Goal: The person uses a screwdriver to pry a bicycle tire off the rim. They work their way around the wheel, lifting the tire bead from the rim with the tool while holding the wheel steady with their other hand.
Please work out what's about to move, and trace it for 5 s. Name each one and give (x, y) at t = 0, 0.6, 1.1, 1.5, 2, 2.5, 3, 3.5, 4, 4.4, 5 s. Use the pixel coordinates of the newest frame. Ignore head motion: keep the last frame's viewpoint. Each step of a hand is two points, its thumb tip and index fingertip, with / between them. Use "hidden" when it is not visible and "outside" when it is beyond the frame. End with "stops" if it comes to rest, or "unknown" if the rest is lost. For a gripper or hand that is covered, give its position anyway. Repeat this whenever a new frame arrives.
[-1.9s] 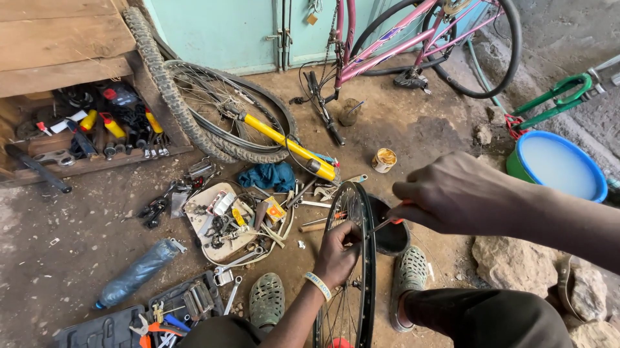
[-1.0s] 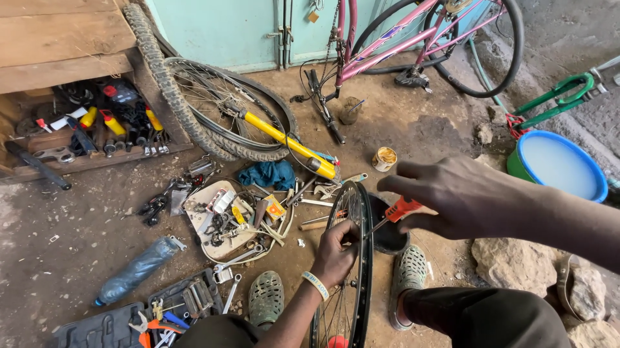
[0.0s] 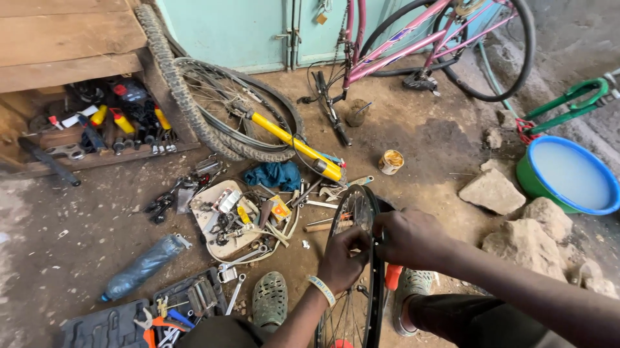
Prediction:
black spoked bicycle wheel rim: (352, 273) (345, 274) (358, 247) (349, 236) (349, 254) (356, 268) (366, 263) (354, 261) (350, 248) (351, 234) (349, 252)
orange-handled screwdriver: (392, 277) (388, 256) (397, 252) (396, 234) (377, 169) (355, 204) (375, 189) (383, 179) (370, 247) (374, 233) (408, 143)
left hand: (370, 254)/(372, 251) (367, 250)/(369, 244) (367, 255)/(366, 247) (348, 235)/(356, 235) (358, 240)/(363, 237) (377, 262)/(379, 265) (383, 263)/(371, 261) (364, 243)/(366, 250) (356, 244)/(359, 252) (354, 240)/(355, 244) (354, 243)/(353, 245)
right hand: (380, 246)/(380, 239) (386, 229)/(383, 231) (409, 253)/(406, 258) (408, 241)/(401, 242) (387, 172)/(372, 182) (364, 201)/(365, 210) (390, 188)/(390, 207) (396, 182)/(386, 191) (371, 246)/(377, 256) (375, 236)/(382, 241) (425, 135)/(423, 144)

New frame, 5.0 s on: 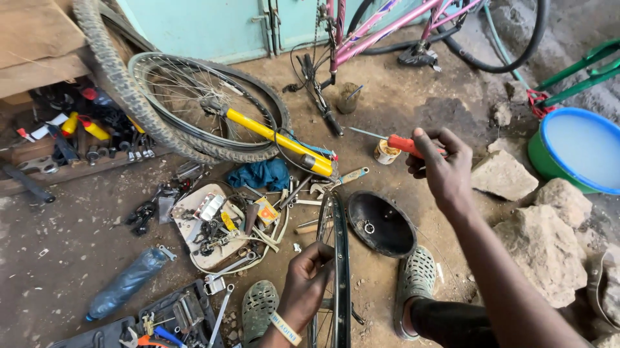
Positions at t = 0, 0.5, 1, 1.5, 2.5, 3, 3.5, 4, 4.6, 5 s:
black spoked bicycle wheel rim: (332, 276) (329, 286) (331, 288) (330, 288) (331, 291) stops
orange-handled screwdriver: (395, 142) (387, 234) (391, 248) (389, 257) (390, 266) (389, 270) (386, 278) (381, 290) (391, 281) (391, 280)
left hand: (338, 263)/(337, 267) (344, 271)/(341, 273) (352, 281)/(351, 285) (350, 283)/(344, 286) (352, 282)/(349, 284) (349, 281)/(346, 282) (355, 287)/(348, 285) (356, 286)/(348, 283) (356, 289)/(351, 285) (361, 290)/(354, 287)
right hand: (416, 132)/(414, 142) (394, 218)/(408, 203) (395, 225)/(417, 227) (383, 236)/(414, 241) (388, 251)/(416, 246) (381, 284)/(419, 268) (383, 287)/(413, 274) (397, 291)/(380, 299) (392, 287)/(428, 276) (394, 292)/(415, 275)

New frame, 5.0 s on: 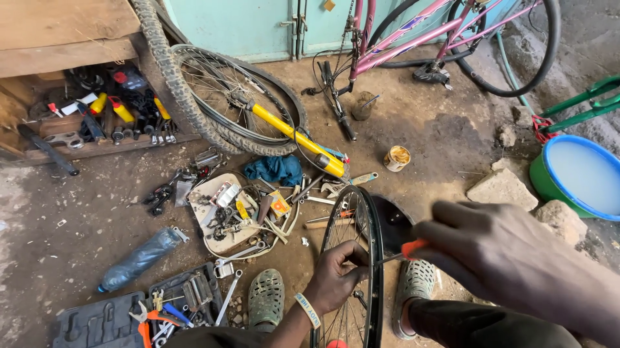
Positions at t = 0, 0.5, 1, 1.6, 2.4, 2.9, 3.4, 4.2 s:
orange-handled screwdriver: (413, 249) (412, 251) (417, 248) (412, 251) (470, 250) (423, 271) (427, 237) (411, 248)
right hand: (416, 258)/(433, 248) (426, 257)/(404, 247) (419, 263)/(451, 244) (427, 268)/(412, 249) (497, 235)/(493, 227) (410, 236)/(404, 242) (436, 221)/(441, 210) (423, 239)/(416, 232)

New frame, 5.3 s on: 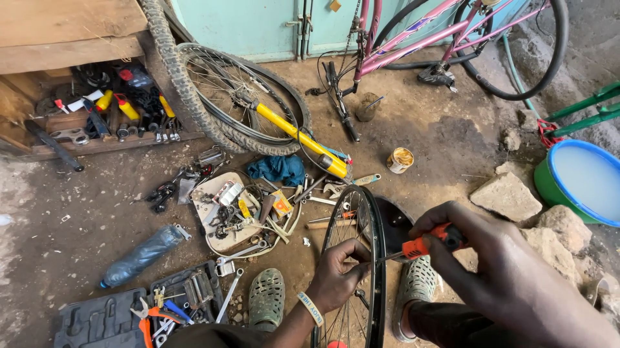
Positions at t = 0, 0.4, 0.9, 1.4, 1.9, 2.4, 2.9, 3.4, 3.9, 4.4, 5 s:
black spoked bicycle wheel rim: (352, 272) (352, 272) (351, 273) (353, 273) (352, 272) (353, 267) (356, 263) (354, 259) (354, 259) (355, 266) (353, 270)
right hand: (427, 242)/(416, 236) (445, 244)/(419, 256) (424, 254)/(440, 237) (431, 272)/(417, 255) (414, 277)/(423, 227) (407, 254)/(425, 247) (405, 260)/(411, 233) (403, 258)/(414, 229) (398, 254)/(444, 244) (429, 251)/(415, 248) (445, 246)/(421, 257)

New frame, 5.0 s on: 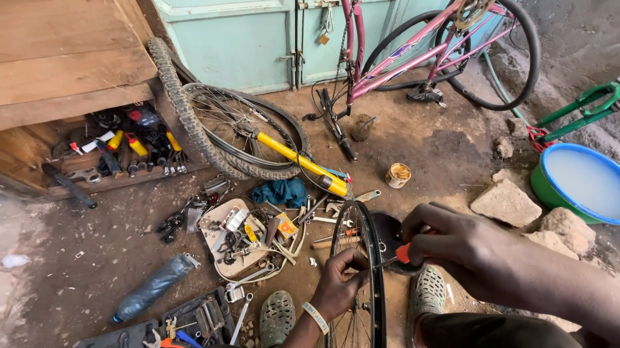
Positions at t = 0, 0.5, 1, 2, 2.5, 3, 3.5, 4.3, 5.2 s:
black spoked bicycle wheel rim: (356, 282) (356, 282) (350, 267) (352, 234) (346, 244) (343, 244) (339, 256) (339, 254) (350, 256)
orange-handled screwdriver: (405, 253) (412, 269) (409, 276) (415, 230) (396, 288) (397, 278) (389, 213) (383, 220) (402, 203)
left hand: (371, 275)/(368, 273) (371, 278)/(368, 275) (372, 276)/(368, 271) (354, 250)/(357, 247) (348, 249)/(359, 247) (344, 248)/(349, 249) (345, 239)/(347, 230) (345, 237)/(342, 235) (355, 245)/(352, 242)
right hand: (431, 248)/(411, 260) (392, 268)/(391, 265) (382, 277)/(389, 272) (396, 229)/(398, 232) (391, 267)/(390, 271) (400, 256)/(396, 254) (365, 196)/(363, 198) (360, 208)/(361, 200) (378, 190)/(380, 187)

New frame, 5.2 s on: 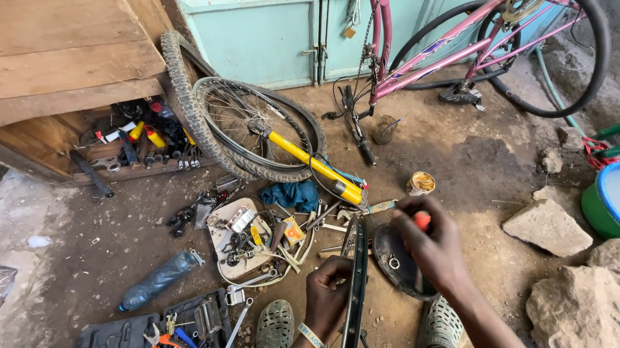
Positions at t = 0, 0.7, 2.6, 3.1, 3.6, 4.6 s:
black spoked bicycle wheel rim: (355, 287) (354, 288) hidden hidden outside (378, 188)
orange-handled screwdriver: (420, 237) (396, 272) hidden hidden outside (439, 230)
right hand: (392, 218)/(396, 213) (362, 244)/(372, 266) unknown

